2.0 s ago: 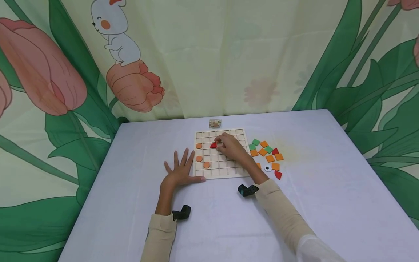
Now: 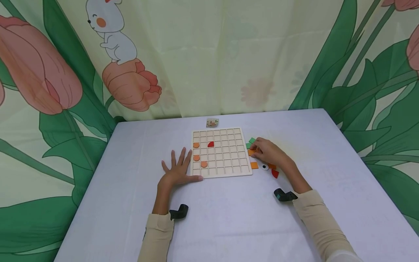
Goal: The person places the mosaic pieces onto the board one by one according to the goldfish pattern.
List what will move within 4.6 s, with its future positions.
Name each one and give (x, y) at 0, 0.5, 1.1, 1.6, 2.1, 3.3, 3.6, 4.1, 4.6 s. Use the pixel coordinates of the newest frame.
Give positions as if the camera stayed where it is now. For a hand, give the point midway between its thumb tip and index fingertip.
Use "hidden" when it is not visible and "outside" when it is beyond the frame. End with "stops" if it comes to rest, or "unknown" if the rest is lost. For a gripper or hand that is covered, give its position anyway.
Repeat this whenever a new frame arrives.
orange square tile: (251, 152) (251, 150) (239, 150) (227, 151) (218, 152) (211, 150) stops
right hand: (253, 154) (253, 152) (241, 152) (228, 152) (219, 153) (212, 151) (212, 151) (215, 151) (224, 150)

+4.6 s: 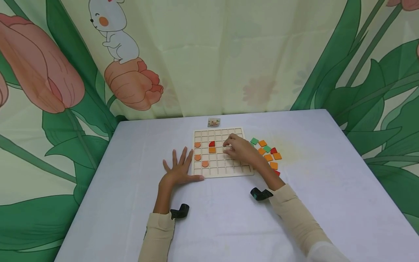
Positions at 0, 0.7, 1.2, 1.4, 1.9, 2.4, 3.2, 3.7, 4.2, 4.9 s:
white round eye tile: (266, 167) (266, 167) (266, 167) (266, 167) (266, 167) (266, 166) (261, 161) (248, 159) (234, 157) (217, 155)
right hand: (226, 150) (247, 157) (260, 166) (263, 168) (267, 170) (267, 169) (263, 163) (250, 162) (235, 159) (218, 155)

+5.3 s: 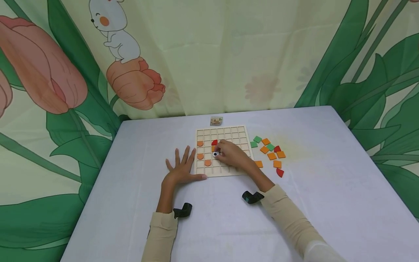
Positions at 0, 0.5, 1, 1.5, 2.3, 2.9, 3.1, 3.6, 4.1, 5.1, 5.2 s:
right hand: (217, 155) (216, 156) (216, 157) (216, 156) (237, 153) (261, 154) (268, 154) (281, 150) (280, 150) stops

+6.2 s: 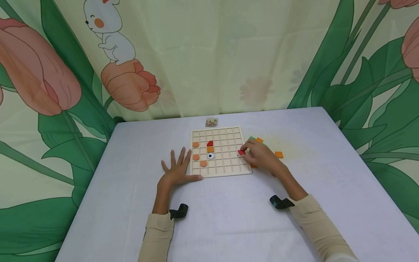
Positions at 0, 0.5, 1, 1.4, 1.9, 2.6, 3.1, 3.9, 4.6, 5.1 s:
red quarter-circle tile: (241, 153) (227, 155) (217, 158) (212, 161) stops
right hand: (244, 155) (230, 158) (219, 161) (214, 164) (213, 163) (213, 164) (214, 163) (214, 164) (217, 162) (227, 157)

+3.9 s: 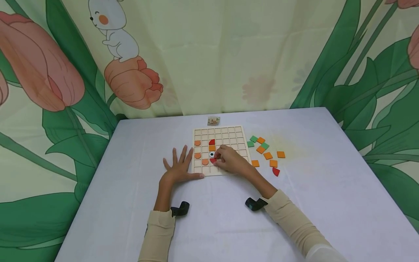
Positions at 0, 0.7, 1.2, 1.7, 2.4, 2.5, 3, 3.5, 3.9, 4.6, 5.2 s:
orange square tile: (261, 150) (261, 150) (261, 150) (261, 150) (261, 150) (261, 150) (261, 150) (260, 151) (251, 148) (226, 148) (221, 148)
right hand: (216, 162) (219, 161) (229, 156) (245, 152) (261, 150) (261, 150) (263, 152) (263, 153) (253, 149) (228, 150) (222, 149)

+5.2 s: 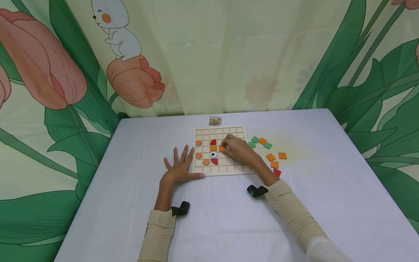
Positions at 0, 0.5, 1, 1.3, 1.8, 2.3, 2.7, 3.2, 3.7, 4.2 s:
right hand: (224, 150) (222, 149) (222, 149) (222, 149) (223, 148) (237, 143) (250, 143) (264, 142) (266, 143) (266, 145)

